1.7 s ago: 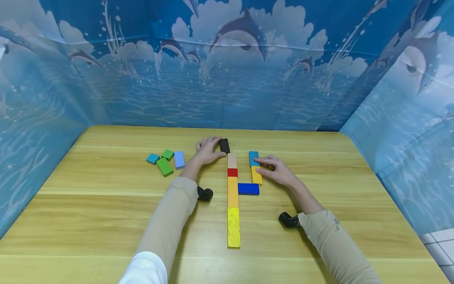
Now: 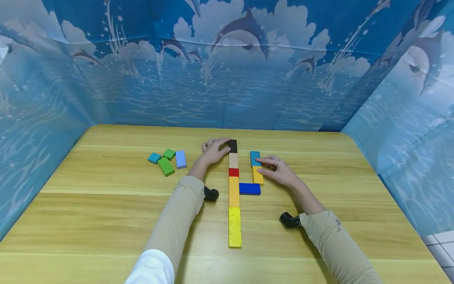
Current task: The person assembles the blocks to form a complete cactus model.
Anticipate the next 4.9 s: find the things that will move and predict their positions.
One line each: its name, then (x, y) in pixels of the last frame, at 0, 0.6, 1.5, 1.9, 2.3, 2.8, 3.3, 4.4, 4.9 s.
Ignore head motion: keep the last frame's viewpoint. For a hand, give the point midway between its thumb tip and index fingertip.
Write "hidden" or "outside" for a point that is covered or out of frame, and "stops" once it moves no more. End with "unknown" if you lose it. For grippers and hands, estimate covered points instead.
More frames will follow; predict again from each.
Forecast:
small teal square block: (155, 158) (155, 158) (155, 158) (155, 158) (155, 158) (155, 158) (155, 158) (152, 156) (156, 148)
left hand: (237, 143) (238, 143) (222, 136) (203, 140) (180, 145) (163, 154) (162, 157) (158, 156) (162, 148)

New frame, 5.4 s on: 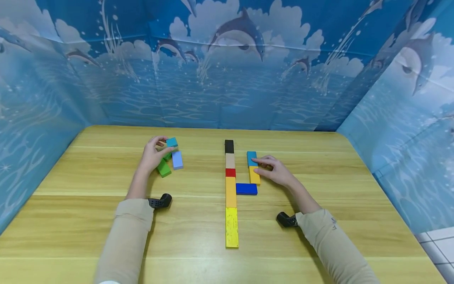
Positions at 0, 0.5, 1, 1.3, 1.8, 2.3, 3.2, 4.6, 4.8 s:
small teal square block: (172, 143) (192, 140) (206, 139) (210, 139) (214, 140) (216, 140) (222, 137) (230, 137) (230, 137)
left hand: (178, 142) (198, 140) (213, 139) (217, 139) (220, 140) (221, 139) (228, 139) (235, 140) (235, 140)

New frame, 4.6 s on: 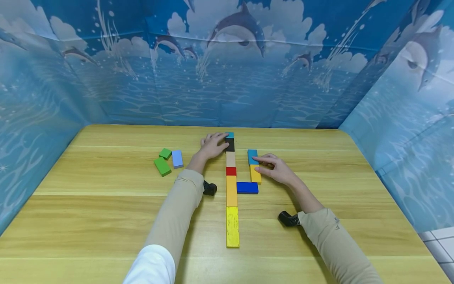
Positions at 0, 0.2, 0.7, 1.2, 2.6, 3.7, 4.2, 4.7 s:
left hand: (235, 138) (235, 138) (234, 136) (231, 136) (181, 155) (168, 165) stops

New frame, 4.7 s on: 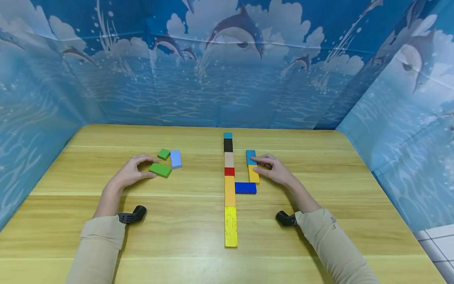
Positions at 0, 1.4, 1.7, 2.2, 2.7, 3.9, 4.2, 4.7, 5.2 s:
long green block: (160, 170) (183, 162) (195, 161) (207, 163) (214, 166) stops
left hand: (165, 169) (186, 162) (198, 162) (211, 164) (217, 166) (218, 168) (218, 168) (218, 168) (206, 159)

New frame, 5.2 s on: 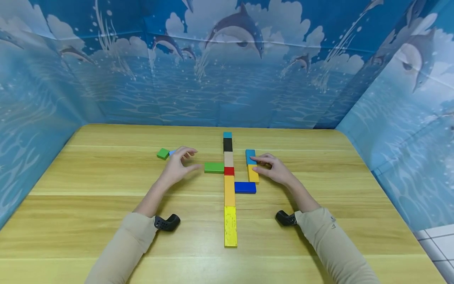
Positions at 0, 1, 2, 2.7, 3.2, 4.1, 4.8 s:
light blue rectangular block: (172, 153) (175, 158) (178, 160) (179, 162) (185, 157) (201, 154) (205, 155)
left hand: (206, 159) (185, 158) (184, 161) (184, 162) (191, 157) (207, 153) (210, 155)

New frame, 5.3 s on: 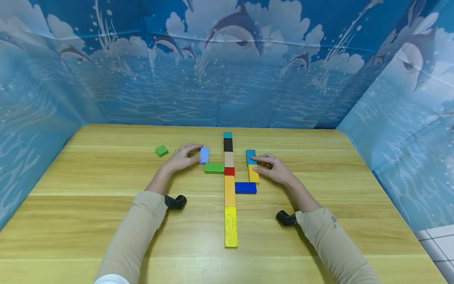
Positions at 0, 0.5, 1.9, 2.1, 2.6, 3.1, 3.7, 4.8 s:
small green square block: (162, 151) (162, 151) (162, 151) (162, 151) (162, 151) (162, 151) (162, 151) (181, 142)
left hand: (209, 151) (210, 152) (202, 145) (191, 143) (172, 145) (168, 149) (168, 151) (187, 140)

